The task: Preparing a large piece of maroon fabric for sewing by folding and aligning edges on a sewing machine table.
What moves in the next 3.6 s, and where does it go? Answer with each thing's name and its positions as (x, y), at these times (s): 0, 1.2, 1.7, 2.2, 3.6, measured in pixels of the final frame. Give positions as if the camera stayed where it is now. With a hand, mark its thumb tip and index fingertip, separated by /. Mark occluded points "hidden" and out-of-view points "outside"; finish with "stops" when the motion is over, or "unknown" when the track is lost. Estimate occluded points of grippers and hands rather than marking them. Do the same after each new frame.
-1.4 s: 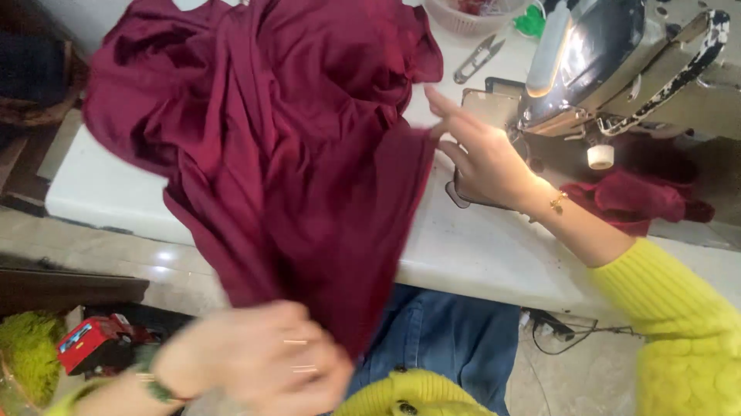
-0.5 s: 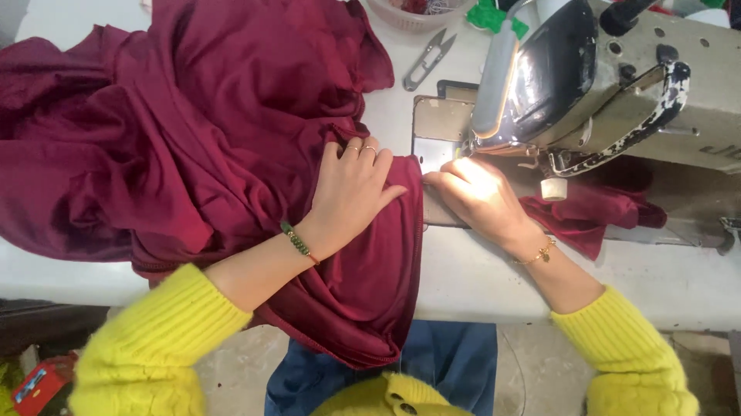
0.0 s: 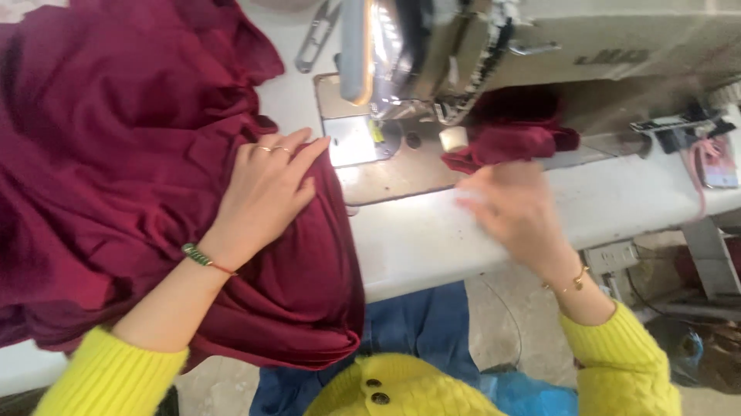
large maroon fabric garment: (145, 173) (135, 177) (120, 190) (116, 201) (148, 202)
dark red velvet panel: (515, 142) (551, 147) (547, 150) (541, 155) (404, 234)
left hand: (310, 179)/(325, 143) (239, 175)/(268, 148) (229, 167)/(260, 147) (262, 179)/(275, 155) (369, 258)/(360, 226)
right hand: (460, 198)/(459, 186) (583, 135)/(578, 124) unknown

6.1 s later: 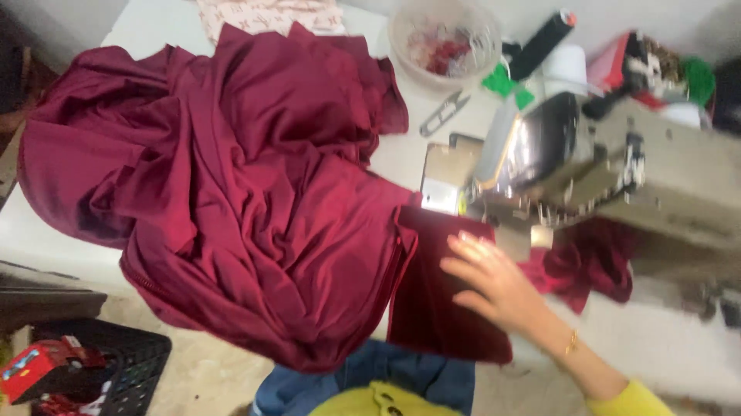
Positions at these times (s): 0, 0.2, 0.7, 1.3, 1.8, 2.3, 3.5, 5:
dark red velvet panel: (446, 283) (445, 284) (443, 280) (443, 280) (443, 280) (446, 295) (459, 310) (453, 329)
crumpled dark red velvet piece: (585, 263) (585, 263) (585, 263) (585, 263) (585, 263) (622, 253) (599, 253) (599, 253)
metal thread snips: (443, 114) (443, 114) (443, 114) (411, 111) (488, 348) (565, 267) (516, 274) (491, 301)
left hand: outside (273, 405)/(254, 400) (390, 214)/(394, 222) (389, 119)/(390, 125) (434, 348)/(430, 365) (446, 234)/(445, 227) (480, 277)/(482, 238) (446, 259)/(452, 257)
right hand: (453, 300)/(443, 262) (464, 287)/(459, 255) (455, 345)/(453, 313) (436, 343)/(429, 316) (487, 347)/(429, 327) (578, 276)/(566, 249) (481, 262)/(503, 259) (485, 277)/(489, 269)

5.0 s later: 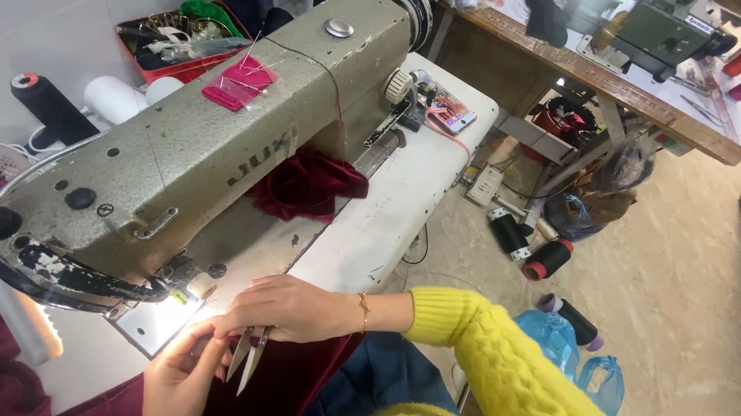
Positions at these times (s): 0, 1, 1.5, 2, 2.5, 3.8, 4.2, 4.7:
dark red velvet panel: (284, 376) (256, 385) (241, 390) (227, 385) (239, 375) (239, 382) (234, 384) (191, 400)
metal thread snips: (250, 350) (243, 312) (286, 257) (326, 307) (319, 316) (284, 285) (290, 277) (322, 224)
left hand: (222, 337)/(229, 325) (196, 321)/(209, 319) (158, 322)/(172, 321) (154, 325)/(159, 332) (246, 304)/(261, 305) (253, 299)/(265, 301) (251, 299)/(264, 302) (150, 337)/(165, 332)
right hand: (236, 332)/(220, 334) (249, 311)/(234, 294) (271, 279)/(260, 249) (320, 320)/(295, 294) (313, 311)/(291, 320) (290, 286)/(282, 278) (292, 280)/(288, 267) (268, 385)/(230, 366)

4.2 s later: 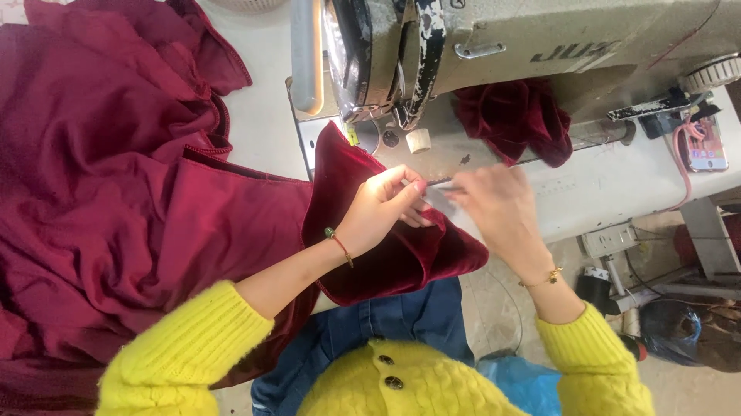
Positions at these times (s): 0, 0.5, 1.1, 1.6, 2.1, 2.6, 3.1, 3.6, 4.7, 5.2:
large maroon fabric garment: (116, 185) (116, 185) (116, 185) (77, 231) (74, 241) (42, 295) (7, 344) outside outside outside
dark red velvet panel: (382, 240) (363, 222) (371, 216) (389, 217) (386, 218) (324, 209) (324, 213) (321, 216) (319, 215) (315, 211)
metal thread snips: (447, 190) (517, 164) stops
left hand: (422, 184)/(426, 194) (333, 155)/(343, 160) outside (306, 232)/(293, 184) (269, 191)/(261, 185) outside (90, 230)/(93, 212) (89, 225)/(93, 225) (121, 213)/(115, 203) (95, 37)/(92, 19)
right hand: (448, 193)/(451, 180) (389, 261)/(374, 224) (394, 258)/(380, 226) (400, 236)/(389, 201) (362, 280)/(337, 232) (262, 234)/(250, 176) (281, 134)/(251, 105) (300, 124)/(248, 108) (252, 125)/(246, 112) (362, 210)/(356, 196)

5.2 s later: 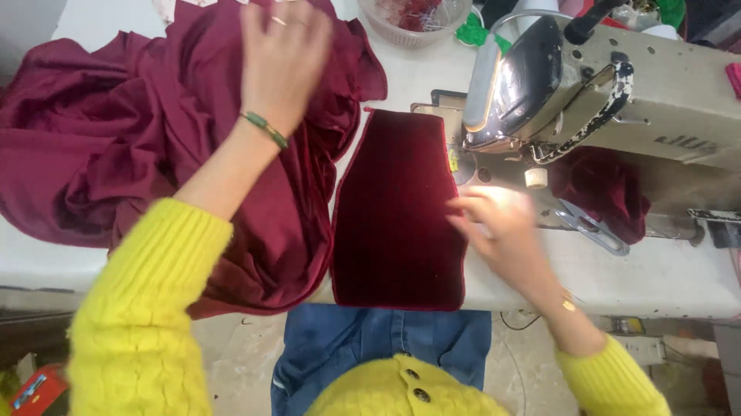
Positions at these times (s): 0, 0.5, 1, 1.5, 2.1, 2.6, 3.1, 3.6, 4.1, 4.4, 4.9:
large maroon fabric garment: (197, 150) (193, 141) (193, 141) (193, 141) (193, 141) (193, 141) (193, 141) (174, 212) (42, 328) hidden hidden
metal thread snips: (593, 228) (575, 221) (414, 183) (382, 109) (381, 106) (508, 227) (591, 256) (584, 244) stops
left hand: (308, 30)/(313, 18) (337, 103)/(354, 109) (358, 94)/(360, 102) (367, 101)/(364, 100) (368, 96)/(368, 95) outside (287, 44)/(289, 38) (292, 78)/(286, 74) (300, 97)/(284, 82) (303, 120)/(311, 83) (278, 24)/(275, 31)
right hand: (451, 222)/(451, 208) (567, 222)/(576, 223) (415, 172)/(415, 180) (374, 119)/(390, 112) (382, 118)/(392, 117) (498, 234)/(511, 227) (526, 226)/(538, 204) (348, 173)/(342, 145) (320, 114)/(327, 128) (351, 89)/(353, 94) (280, 159)/(313, 131)

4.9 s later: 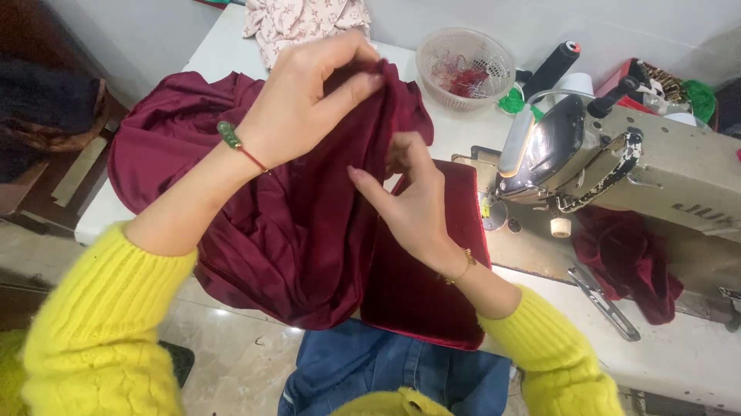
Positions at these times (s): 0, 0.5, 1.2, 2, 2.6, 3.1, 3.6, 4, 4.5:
large maroon fabric garment: (284, 191) (365, 162) (320, 172) (329, 173) (326, 173) (339, 163) (365, 168) (376, 167) (372, 165)
dark red velvet panel: (423, 266) (423, 266) (448, 273) (451, 280) (453, 281) (452, 280) (446, 281) stops
left hand: (378, 75)/(374, 79) (461, 35)/(458, 34) (461, 228)/(454, 219) (473, 236)/(463, 228) stops
right hand: (353, 171)/(380, 154) (490, 191)/(463, 195) (514, 232)/(511, 218) (503, 207)/(505, 216) (520, 232)/(526, 244) (495, 208)/(496, 212) (715, 281)/(686, 270) outside outside

